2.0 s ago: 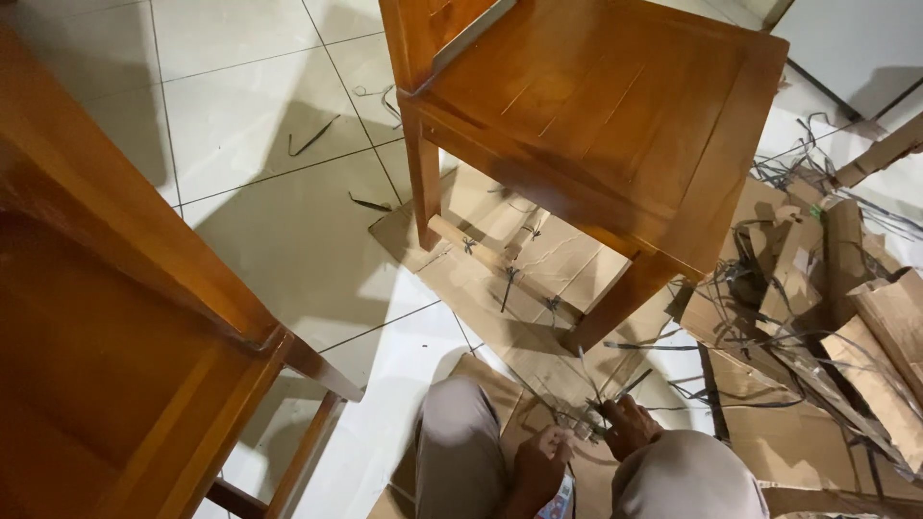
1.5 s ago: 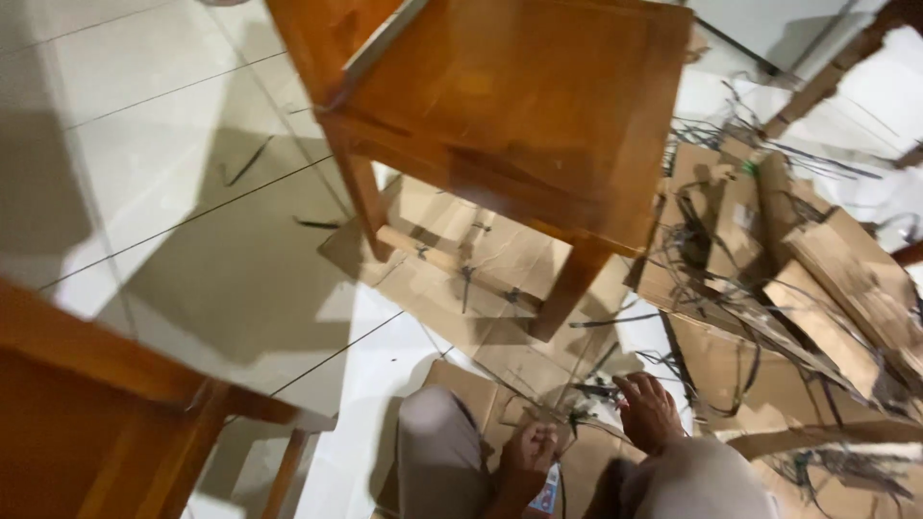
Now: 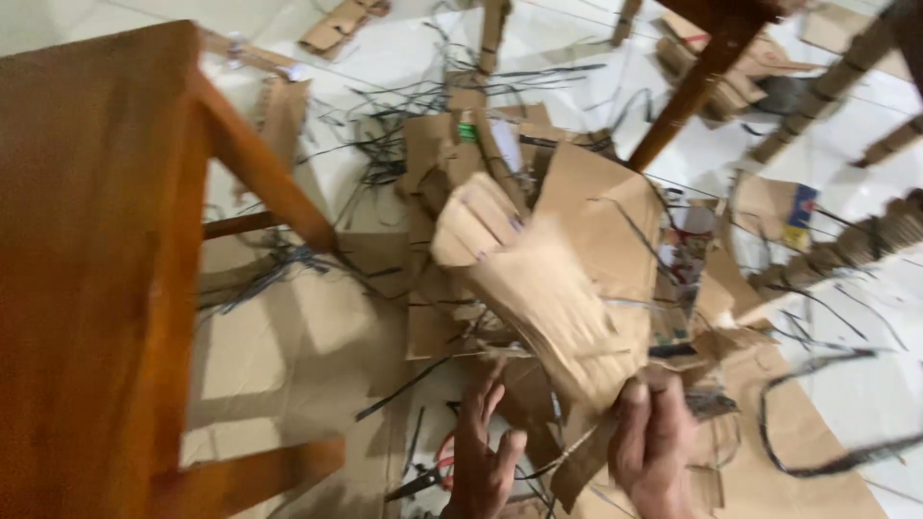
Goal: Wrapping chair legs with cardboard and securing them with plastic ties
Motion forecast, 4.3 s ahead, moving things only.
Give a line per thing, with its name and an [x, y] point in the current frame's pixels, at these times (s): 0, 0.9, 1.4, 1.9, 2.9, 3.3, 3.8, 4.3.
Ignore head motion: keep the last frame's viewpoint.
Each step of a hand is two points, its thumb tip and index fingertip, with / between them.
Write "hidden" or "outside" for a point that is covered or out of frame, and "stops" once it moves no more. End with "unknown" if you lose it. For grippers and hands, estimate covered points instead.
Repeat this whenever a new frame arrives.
creased cardboard piece: [555, 317] [289, 513] outside outside [261, 480] [238, 458] [209, 469] [211, 473]
left hand: [515, 433]/[501, 368] outside outside outside outside/[182, 502] [201, 503]/[144, 480] [206, 499]/[125, 479] [212, 482]/[158, 466]
right hand: [632, 384]/[619, 388] [354, 512]/[361, 503] outside outside [274, 463]/[300, 418] [260, 427]/[273, 378] [253, 439]/[225, 405] [216, 489]/[236, 458]

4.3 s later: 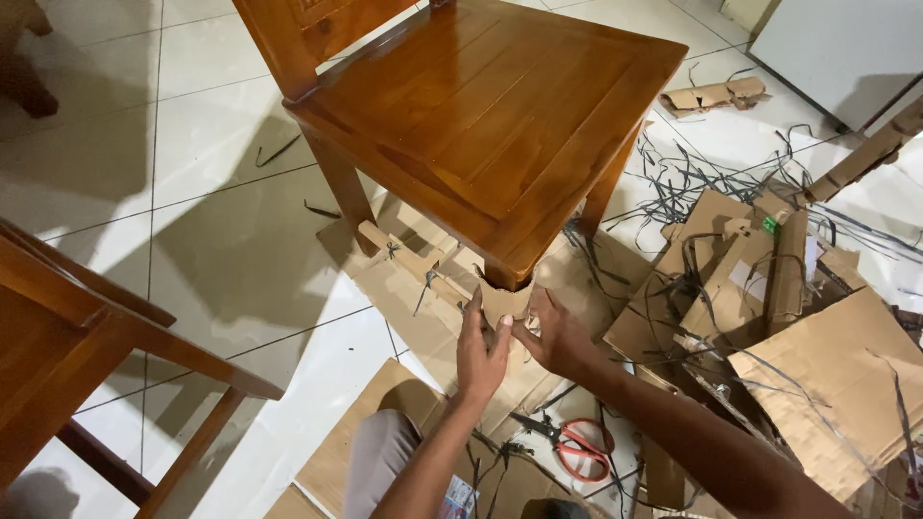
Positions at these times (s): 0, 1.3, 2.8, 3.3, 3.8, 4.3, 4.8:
creased cardboard piece: [508, 314] [507, 318] [464, 337] [458, 343] stops
left hand: [509, 320]/[482, 287] [530, 306]/[513, 274] [483, 331]/[459, 285] [485, 340]/[458, 279] [486, 343]/[459, 289] [482, 332]/[458, 280] [440, 312]/[444, 280]
right hand: [503, 326]/[526, 318] [552, 338]/[544, 309] [484, 293]/[475, 298] [450, 344]/[468, 312] [458, 337]/[455, 318] [465, 338]/[450, 310] [468, 343]/[451, 315]

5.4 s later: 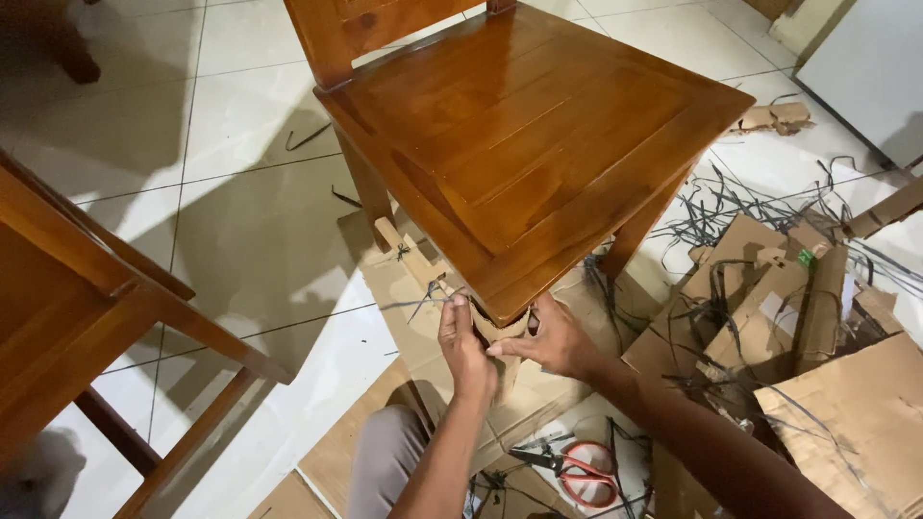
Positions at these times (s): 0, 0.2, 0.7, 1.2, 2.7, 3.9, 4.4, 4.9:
black plastic tie: [440, 300] [440, 305] [442, 314] [477, 334] [476, 359] [492, 354] [498, 351] [500, 362]
left hand: [457, 297]/[468, 295] [455, 300]/[465, 292] [465, 316]/[475, 311] [483, 343]/[480, 336] [488, 356]/[484, 359] [503, 370]/[496, 367] [494, 363]/[488, 352] [496, 366]/[488, 352]
right hand: [490, 352]/[511, 305] [483, 345]/[514, 303] [500, 346]/[517, 313] [501, 346]/[528, 283] [502, 388]/[493, 377] [494, 351]/[492, 356] [513, 359]/[511, 359] [511, 370]/[506, 361]

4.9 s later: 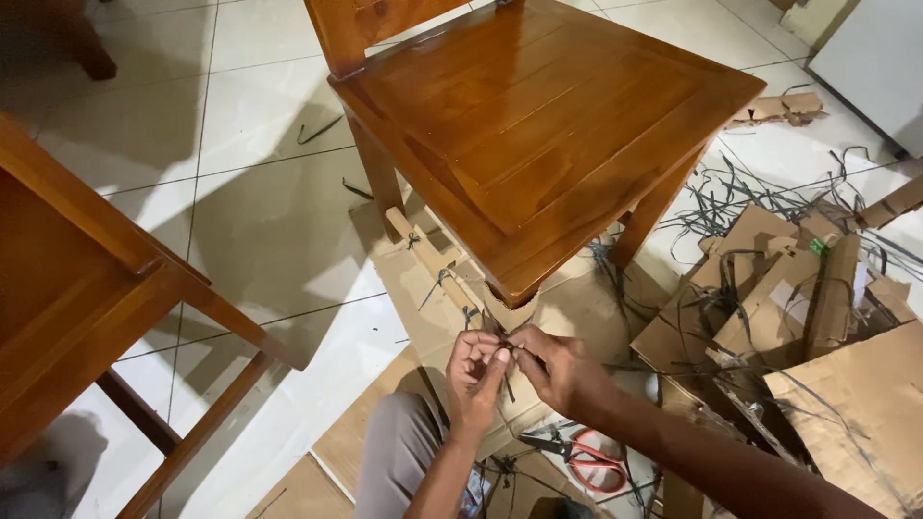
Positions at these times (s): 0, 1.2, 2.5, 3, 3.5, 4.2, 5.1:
black plastic tie: [508, 350] [504, 334] [503, 343] [506, 327] [506, 325] [504, 329] [513, 328]
left hand: [503, 355]/[495, 341] [498, 350]/[504, 334] [477, 348]/[483, 359] [456, 327]/[466, 333] [438, 301]/[461, 312] [455, 290]/[472, 304] [458, 312]/[473, 330]
right hand: [518, 357]/[513, 349] [519, 346]/[507, 336] [521, 363]/[520, 348] [551, 338]/[551, 332] [543, 348]/[535, 336] [543, 350]/[544, 358] [561, 348]/[547, 352]

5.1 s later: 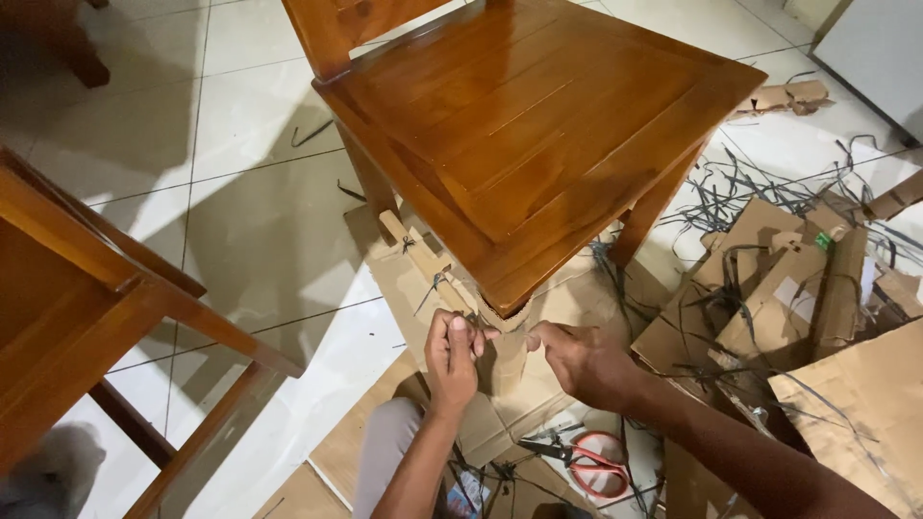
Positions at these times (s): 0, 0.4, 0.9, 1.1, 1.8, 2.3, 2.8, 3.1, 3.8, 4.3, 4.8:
black plastic tie: [509, 332] [504, 330] [506, 327] [503, 329] [488, 332] [494, 334] stops
left hand: [453, 316]/[469, 334] [448, 298]/[465, 313] [452, 307]/[468, 322] [453, 312]/[470, 328] [450, 348]/[478, 338] [495, 348]/[491, 332] [501, 347]/[498, 340] [502, 347]/[498, 339] [498, 348]/[496, 340] [491, 344]/[492, 331] [499, 355]/[493, 351]
right hand: [558, 351]/[544, 356] [545, 360]/[534, 356] [530, 336]/[525, 336] [525, 349]/[519, 343] [506, 347]/[500, 340] [508, 347]/[500, 337] [513, 348]/[510, 342] [513, 346]/[512, 344] [519, 344]/[521, 346] [508, 350]/[507, 349] [506, 353]/[504, 355]

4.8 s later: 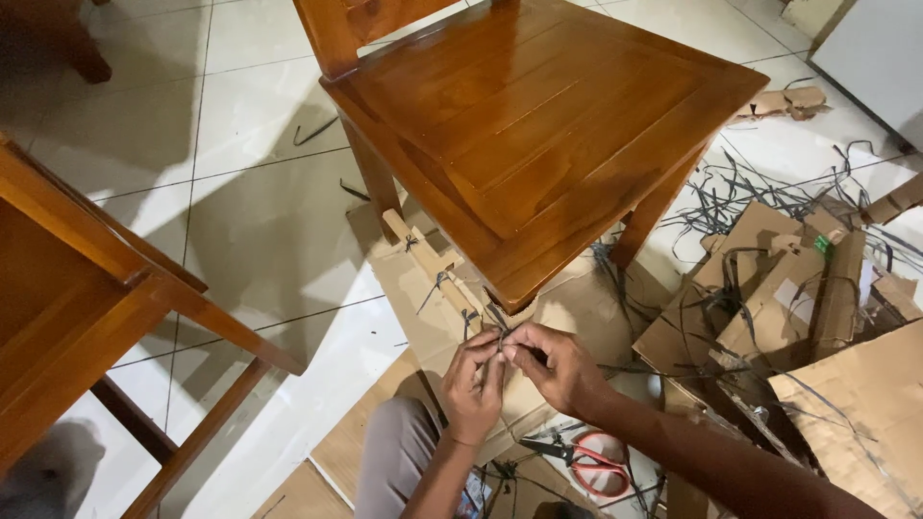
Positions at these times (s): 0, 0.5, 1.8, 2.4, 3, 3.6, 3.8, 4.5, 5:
left hand: [503, 357]/[497, 353] [486, 341]/[486, 334] [481, 334]/[471, 320] [485, 327]/[485, 323] [486, 326]/[484, 318] [490, 338]/[467, 315] [522, 354]/[468, 306] [535, 342]/[499, 306] [531, 344]/[496, 321]
right hand: [511, 355]/[508, 357] [541, 344]/[541, 345] [539, 365]/[521, 345] [536, 367]/[519, 357] [527, 375]/[521, 367] [534, 372]/[536, 349] [542, 353]/[545, 335] [523, 359]/[524, 351] [552, 347]/[531, 322]

